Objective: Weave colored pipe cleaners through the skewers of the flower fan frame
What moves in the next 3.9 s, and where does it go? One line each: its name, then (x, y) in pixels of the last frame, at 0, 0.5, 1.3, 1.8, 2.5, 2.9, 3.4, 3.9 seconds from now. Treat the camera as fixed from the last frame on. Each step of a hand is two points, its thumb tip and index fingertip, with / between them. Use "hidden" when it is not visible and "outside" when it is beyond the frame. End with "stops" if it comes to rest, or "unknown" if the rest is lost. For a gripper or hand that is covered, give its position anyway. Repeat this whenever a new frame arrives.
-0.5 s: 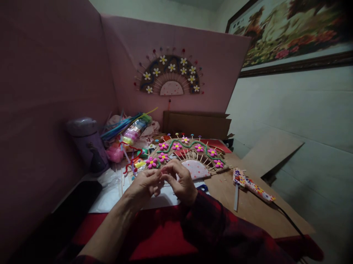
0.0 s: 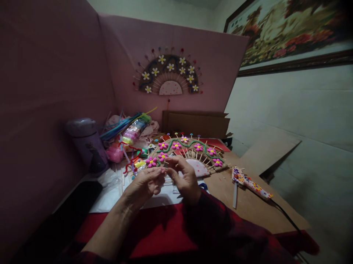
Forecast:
floral-patterned hot glue gun: (244, 181) (243, 176) (221, 184) (196, 185) stops
small bead: (164, 169) (166, 169) (170, 175) stops
left hand: (164, 170)/(166, 172) (166, 169)/(166, 170) (169, 175)/(169, 178) (170, 177)/(169, 180) stops
right hand: (169, 169)/(167, 163) (248, 179)/(242, 170) (216, 198)/(218, 211) (190, 198)/(183, 198) (188, 197)/(181, 196) (189, 198)/(190, 206) (188, 197)/(192, 210) (190, 196)/(193, 209)

